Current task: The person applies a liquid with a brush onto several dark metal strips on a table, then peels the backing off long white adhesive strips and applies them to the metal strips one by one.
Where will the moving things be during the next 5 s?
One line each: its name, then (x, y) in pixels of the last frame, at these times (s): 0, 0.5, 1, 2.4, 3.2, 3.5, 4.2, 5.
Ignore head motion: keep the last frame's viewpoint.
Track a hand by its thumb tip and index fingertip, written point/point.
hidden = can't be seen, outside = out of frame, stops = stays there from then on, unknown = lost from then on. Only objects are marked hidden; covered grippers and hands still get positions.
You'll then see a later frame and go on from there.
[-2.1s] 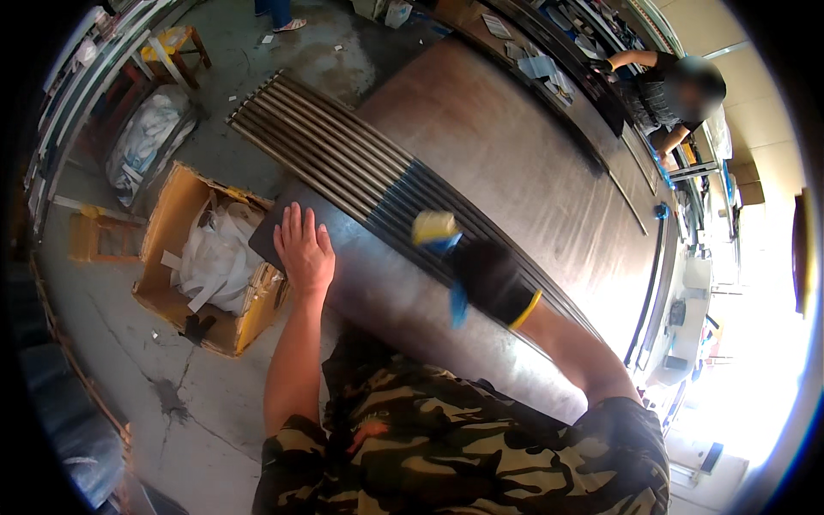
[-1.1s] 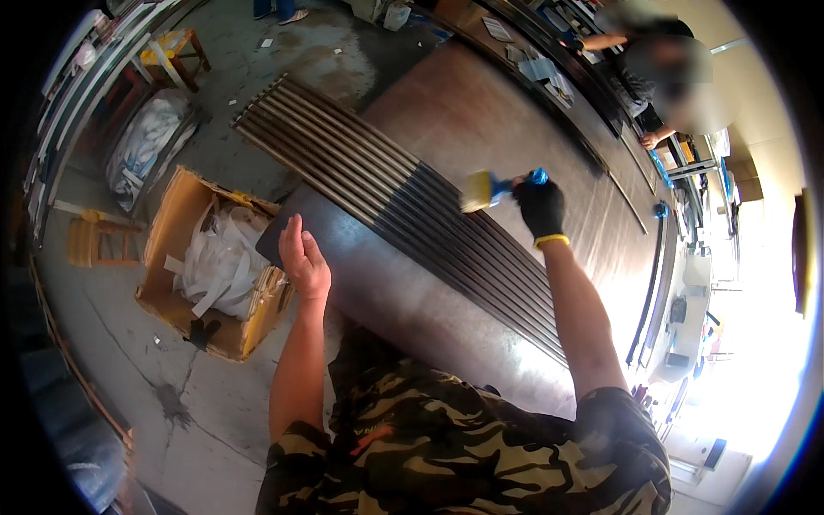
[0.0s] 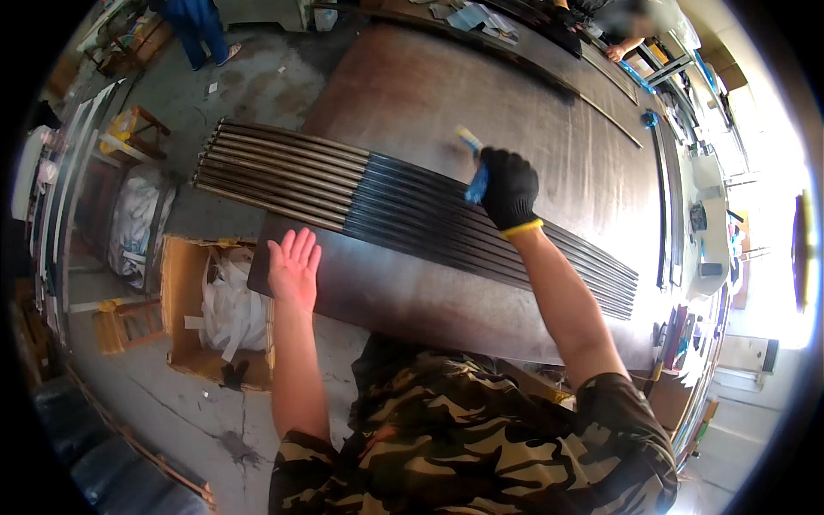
blue-handled paintbrush: (475, 154) (497, 195) (476, 257) (678, 259) (709, 215) (699, 209) stops
left hand: (268, 243)/(295, 233) (320, 253)/(350, 247) (331, 260)/(359, 253) (528, 302)/(509, 283) (641, 320)/(642, 307) (640, 320)/(642, 307) (653, 273)/(642, 259) (645, 263)/(635, 256)
right hand: (469, 174)/(473, 170) (504, 218)/(505, 217) (512, 252)/(516, 241) (694, 275)/(692, 274) (706, 225)/(709, 219) (696, 226)/(703, 217) (655, 321)/(652, 312) (654, 294)/(653, 288)

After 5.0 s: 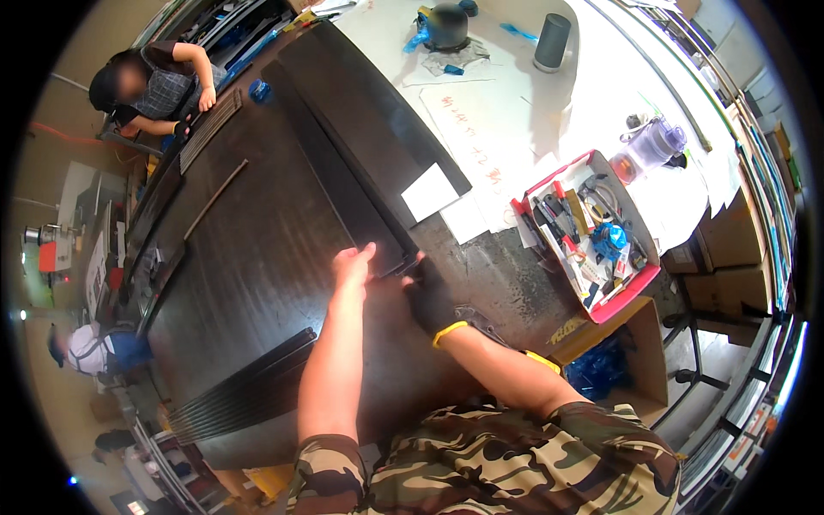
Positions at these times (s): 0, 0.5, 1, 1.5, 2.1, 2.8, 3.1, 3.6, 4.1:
stack of white-backed black strips: (337, 167) (337, 167) (337, 167) (343, 171) (402, 263) (274, 425) (277, 442) (275, 436) (276, 432)
left hand: (372, 245)/(360, 248) (395, 274)/(363, 237) (387, 270)/(365, 246) (376, 260)/(358, 243) (315, 186)/(346, 178) (203, 435)/(201, 433) (209, 458)/(206, 454) (205, 463)/(209, 453) (210, 453)/(208, 448)
right hand: (406, 280)/(414, 259) (409, 265)/(407, 254) (410, 269)/(406, 258) (378, 257)/(383, 250) (490, 399)/(489, 386) (446, 399)/(437, 393) (378, 409)/(373, 398) (358, 412)/(358, 400) (347, 419)/(354, 403)

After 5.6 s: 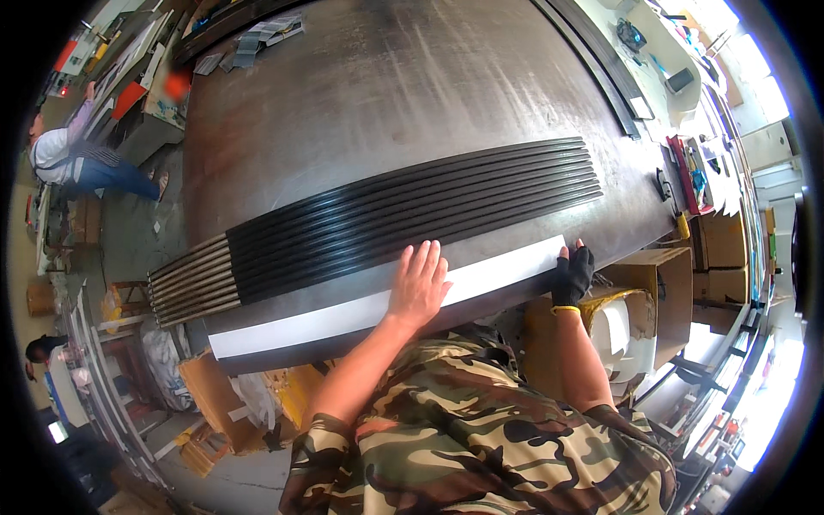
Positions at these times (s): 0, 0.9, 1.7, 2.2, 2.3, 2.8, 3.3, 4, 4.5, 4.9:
stack of white-backed black strips: (393, 305) (390, 306) (390, 306) (390, 306) (390, 306) (376, 303) (373, 296) (394, 297) (407, 284) (407, 284)
long black adhesive strip: hidden hidden hidden hidden hidden hidden hidden hidden (373, 311) (389, 304)
left hand: (449, 283)/(444, 262) (371, 258)/(363, 250) (431, 248)/(416, 232) (471, 235)/(466, 204) (472, 237)/(470, 206) (234, 320)/(215, 320) (229, 334)/(220, 333) (219, 339)/(211, 336) (277, 372)/(276, 374) (262, 336)/(253, 331)
right hand: (565, 250)/(579, 242) (550, 219)/(559, 209) (564, 247)/(572, 236) (560, 242)/(566, 233) (559, 242)/(565, 233) (476, 264)/(476, 258) (279, 365)/(259, 351) (276, 363)/(257, 354) (266, 356)/(248, 344) (317, 356)/(307, 354)

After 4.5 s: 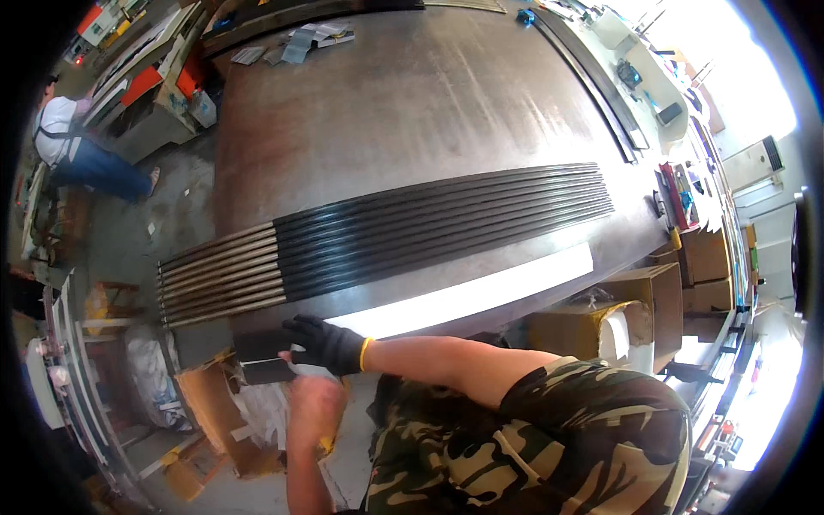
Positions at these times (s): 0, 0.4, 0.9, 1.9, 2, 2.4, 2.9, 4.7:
long black adhesive strip: (425, 312) (432, 309) (472, 295) (496, 312) (499, 311) (487, 317) (486, 318) (440, 312)
white backing paper strip: (425, 310) (436, 308) (661, 364) (667, 315) (667, 315) (667, 315) (667, 315) hidden
left hand: (317, 380)/(315, 382) (298, 340)/(287, 335) (330, 308)/(320, 300) (570, 283)/(571, 280) (569, 276)/(568, 271) (568, 277)/(565, 260) (572, 282)/(573, 268) (238, 365)/(237, 361)
right hand: (306, 362)/(287, 347) (364, 361)/(352, 359) (673, 364)/(674, 363) (611, 275)/(609, 264) (603, 266)/(599, 254) (593, 252)/(590, 245) (600, 253)/(599, 250) (593, 266)/(600, 269)

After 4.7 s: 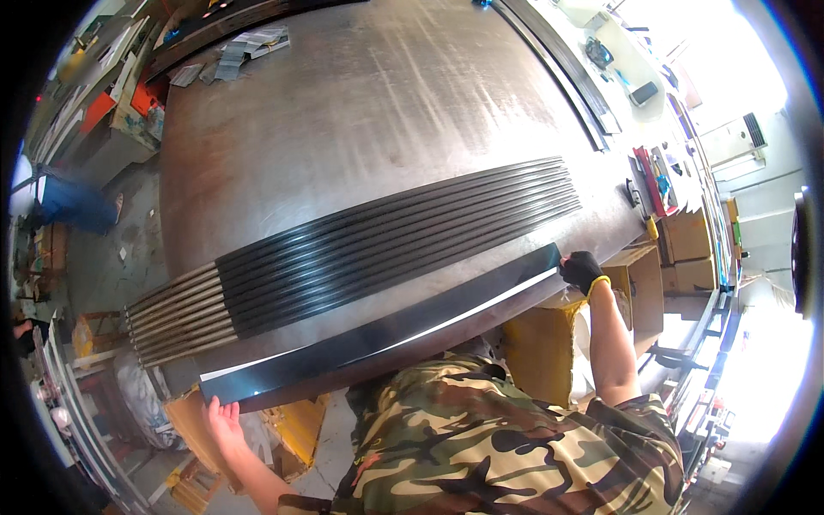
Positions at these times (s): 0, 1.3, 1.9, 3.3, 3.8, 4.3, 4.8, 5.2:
long black adhesive strip: (393, 331) (398, 196) (389, 203) (392, 218) (384, 174) stops
left hand: (211, 397)/(211, 391) (161, 243)/(161, 246) (204, 238)/(197, 239) (204, 285)/(200, 290) (301, 280)/(276, 262) (229, 396)/(213, 399) (225, 373)/(210, 373) (214, 375)/(209, 375)
right hand: (559, 266)/(567, 268) (557, 168)/(555, 172) (571, 170)/(574, 177) (579, 170)/(581, 172) (413, 235)/(425, 188) (201, 325)/(186, 284) (274, 401)/(250, 388) (267, 395)/(248, 384)

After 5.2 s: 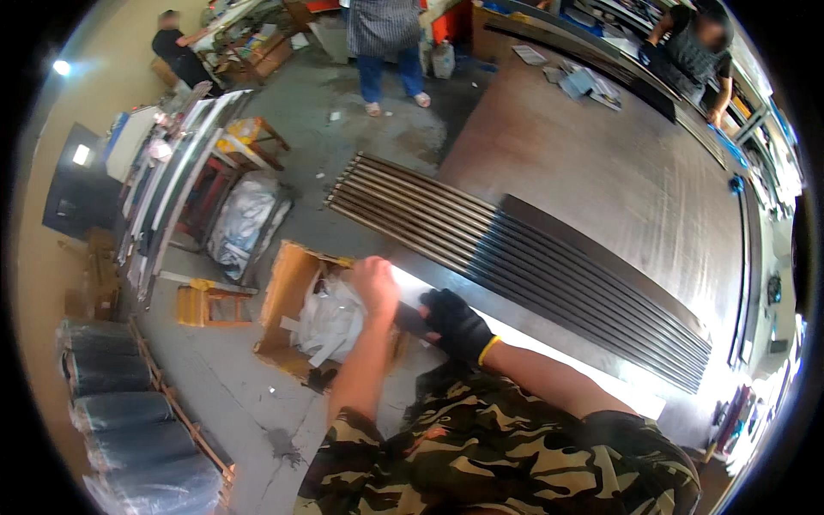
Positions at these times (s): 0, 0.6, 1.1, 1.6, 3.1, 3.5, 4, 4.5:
long black adhesive strip: hidden (540, 355) (565, 367) (594, 401) (568, 394) (555, 370) (513, 350) (599, 376)
white backing paper strip: (515, 340) (543, 357) outside outside hidden hidden hidden hidden
left hand: (388, 273)/(386, 269) (452, 299)/(440, 289) (498, 318)/(497, 305) (606, 421)/(627, 409) (597, 437)/(606, 422) (495, 346)/(499, 341) (396, 298)/(390, 292) (374, 274)/(357, 260)
right hand: (429, 329)/(425, 308) (488, 346)/(480, 338) outside (610, 505)/(619, 499) (681, 428)/(679, 431) (698, 418)/(693, 421) (656, 419)/(660, 412) (687, 395)/(682, 404)

